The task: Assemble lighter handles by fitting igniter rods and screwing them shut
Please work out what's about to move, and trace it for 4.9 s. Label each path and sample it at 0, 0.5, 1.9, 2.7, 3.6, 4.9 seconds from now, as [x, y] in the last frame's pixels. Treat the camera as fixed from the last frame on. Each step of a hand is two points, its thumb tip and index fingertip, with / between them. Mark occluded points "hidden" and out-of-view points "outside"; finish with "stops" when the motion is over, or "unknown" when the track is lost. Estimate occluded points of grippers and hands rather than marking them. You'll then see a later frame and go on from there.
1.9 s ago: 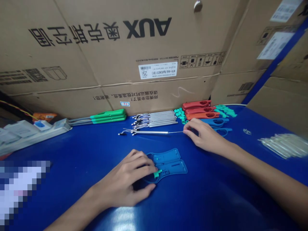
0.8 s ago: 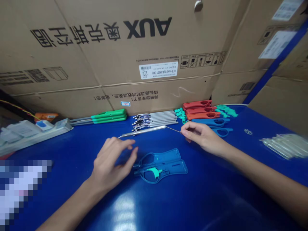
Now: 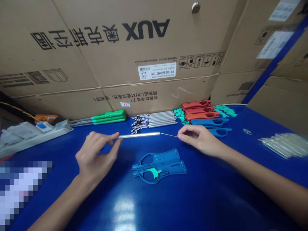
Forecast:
silver igniter rod with wires: [135, 135] [126, 141] [135, 149] [142, 143] [141, 146] [141, 147]
small red-handled screwdriver: [177, 137] [175, 143] hidden [176, 145] stops
left hand: [119, 138]/[121, 138] [122, 138]/[121, 135] [138, 156]/[145, 142] [132, 145]/[131, 141] [132, 146]/[131, 142] [130, 148]/[130, 140]
right hand: [176, 136]/[180, 140] [176, 141]/[176, 145] [175, 149]/[173, 153] [180, 143]/[177, 145] [178, 146]/[176, 149] [179, 159]/[175, 160]

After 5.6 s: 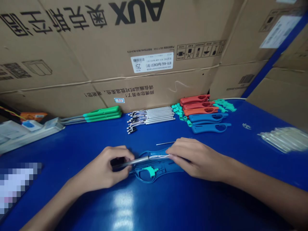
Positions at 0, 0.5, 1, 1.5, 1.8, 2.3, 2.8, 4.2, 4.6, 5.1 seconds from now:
silver igniter rod with wires: [136, 161] [133, 170] [132, 170] [134, 168] [135, 168] [127, 171] [126, 172] [126, 170] [125, 171] [129, 170]
left hand: [132, 166]/[134, 167] [141, 175]/[146, 172] [140, 169]/[142, 173] [139, 167]/[146, 163] [140, 168]/[146, 167] [144, 174]/[150, 168] [150, 177]/[152, 168] [149, 172]/[151, 168] [149, 173]/[150, 170] [155, 179]/[150, 170]
right hand: [172, 156]/[169, 160] [157, 169]/[160, 170] [164, 165]/[158, 168] [164, 168]/[159, 169] [164, 169]/[163, 173] [165, 173]/[164, 177] [163, 176]/[160, 178] [164, 173]/[164, 176] [164, 173]/[163, 174] [163, 171]/[160, 171]

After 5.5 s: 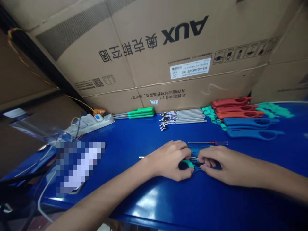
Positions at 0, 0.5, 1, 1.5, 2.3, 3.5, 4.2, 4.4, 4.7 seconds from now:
left hand: [192, 172]/[187, 162] [191, 167]/[192, 162] [190, 169]/[192, 164] [190, 167]/[191, 164] [190, 167]/[192, 163] [170, 159]/[172, 161] [171, 159]/[175, 162] [172, 161]/[176, 163] [171, 163]/[175, 166]
right hand: [202, 166]/[205, 170] [208, 166]/[203, 169] [209, 171]/[204, 171] [206, 169]/[205, 172] [209, 171]/[207, 174] [209, 167]/[207, 174] stops

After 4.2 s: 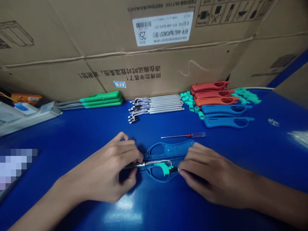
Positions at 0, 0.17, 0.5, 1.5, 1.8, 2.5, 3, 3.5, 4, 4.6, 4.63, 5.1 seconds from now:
left hand: [135, 168]/[141, 170] [136, 170]/[142, 172] [135, 173]/[140, 176] [136, 168]/[134, 182] [141, 171]/[138, 176] [161, 171]/[167, 163] [161, 173]/[167, 161] [161, 172]/[168, 161] [161, 172]/[163, 167] [161, 171]/[159, 172] [161, 171]/[159, 172] [162, 171]/[158, 175]
right hand: [183, 171]/[181, 178] [183, 172]/[182, 178] [183, 171]/[182, 178] [183, 171]/[182, 178] [182, 171]/[181, 177] [182, 171]/[180, 175] [182, 172]/[182, 179] [183, 175]/[178, 177] [180, 182]/[174, 176] [181, 179]/[176, 180] stops

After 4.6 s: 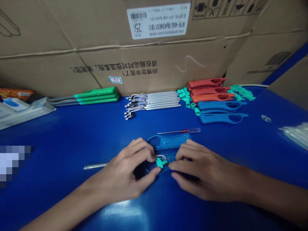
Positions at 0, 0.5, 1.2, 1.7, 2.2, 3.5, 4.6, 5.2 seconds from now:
silver igniter rod with wires: [128, 163] [128, 163] [128, 164] [125, 171] [125, 171] [126, 167] stops
blue handle half with green trigger: [164, 165] [164, 165] [164, 167] [163, 170] [163, 172] [163, 171] stops
left hand: [156, 165]/[154, 166] [157, 165]/[153, 169] [154, 170]/[160, 164] [154, 172]/[162, 164] [156, 175]/[162, 166] [158, 172]/[151, 170] [158, 172]/[146, 172] [158, 169]/[148, 168]
right hand: [175, 172]/[170, 173] [174, 175]/[171, 174] [178, 170]/[174, 167] [177, 173]/[171, 167] [170, 175]/[161, 165] [170, 174]/[160, 167] [170, 175]/[163, 167] [170, 174]/[165, 168]

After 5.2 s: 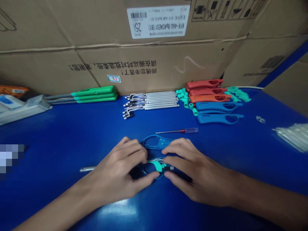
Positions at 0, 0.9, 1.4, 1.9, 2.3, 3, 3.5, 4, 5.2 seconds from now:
left hand: [156, 168]/[145, 167] [154, 169]/[153, 165] [152, 171]/[156, 163] [154, 171]/[157, 164] [154, 172]/[158, 162] [155, 174]/[160, 162] [156, 175]/[155, 169] stops
right hand: [167, 173]/[162, 167] [170, 168]/[165, 166] [169, 166]/[168, 169] [168, 165]/[166, 168] [168, 164]/[165, 166] [167, 163]/[163, 165] [167, 166]/[164, 169] [167, 167]/[163, 172] [166, 180]/[160, 169]

